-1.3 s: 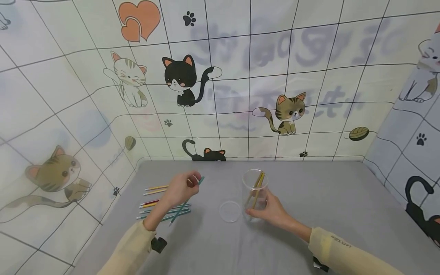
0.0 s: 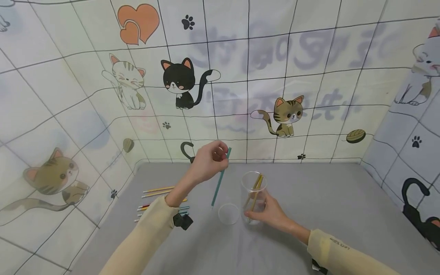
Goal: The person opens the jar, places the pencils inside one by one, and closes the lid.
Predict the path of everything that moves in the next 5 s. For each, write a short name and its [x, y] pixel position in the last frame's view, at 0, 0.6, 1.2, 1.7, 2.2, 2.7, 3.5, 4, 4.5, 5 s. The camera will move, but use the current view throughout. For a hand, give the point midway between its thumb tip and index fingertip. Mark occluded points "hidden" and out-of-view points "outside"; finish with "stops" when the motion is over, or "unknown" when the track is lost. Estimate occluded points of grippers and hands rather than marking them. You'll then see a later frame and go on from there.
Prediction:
teal pencil: [221, 178] [238, 157] [245, 154] [251, 170] [248, 197] stops
left hand: [229, 159] [240, 136] [244, 133] [250, 148] [252, 155] [234, 158] [222, 173] [214, 180] [202, 189] [189, 201]

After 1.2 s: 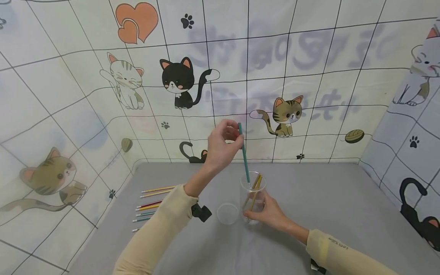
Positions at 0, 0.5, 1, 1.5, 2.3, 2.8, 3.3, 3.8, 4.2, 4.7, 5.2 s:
teal pencil: [245, 154] [250, 170] [247, 198] stops
left hand: [243, 133] [250, 148] [252, 155] [234, 158] [221, 173] [213, 181] [201, 189] [188, 202] [185, 208] [184, 212] [184, 215]

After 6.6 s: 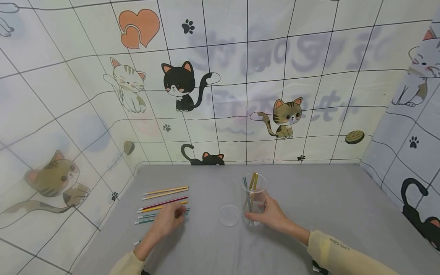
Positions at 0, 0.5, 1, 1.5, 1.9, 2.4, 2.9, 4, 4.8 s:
teal pencil: [162, 227] [166, 222] [172, 212] [188, 193] [205, 186] [215, 179] [227, 166] [245, 165] [247, 179]
left hand: [187, 216] [192, 206] [198, 196] [214, 177] [222, 167] [229, 158] [234, 141] [239, 145] [243, 159]

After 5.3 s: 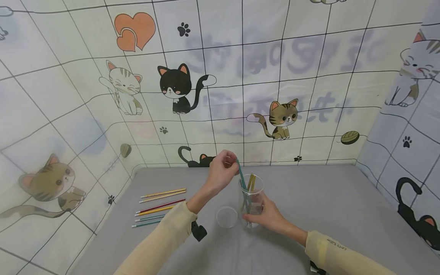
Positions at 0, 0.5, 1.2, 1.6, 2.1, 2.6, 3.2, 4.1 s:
teal pencil: [244, 187] [247, 199] stops
left hand: [240, 162] [232, 163] [220, 175] [211, 183] [199, 195] [184, 206] [178, 214] [179, 218]

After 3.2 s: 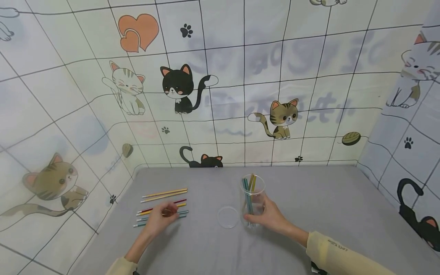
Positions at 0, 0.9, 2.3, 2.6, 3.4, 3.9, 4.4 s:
teal pencil: [160, 221] [160, 221] [162, 224] [171, 217] [192, 199] [209, 189] [225, 173]
left hand: [180, 214] [181, 217] [184, 210] [189, 198] [206, 177] [216, 162] [223, 146]

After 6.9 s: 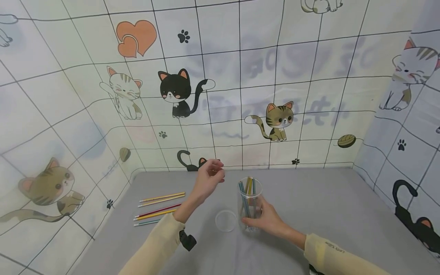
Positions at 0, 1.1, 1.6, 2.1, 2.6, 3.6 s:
left hand: [226, 170] [205, 189] [191, 198] [182, 208] [177, 213] [178, 217]

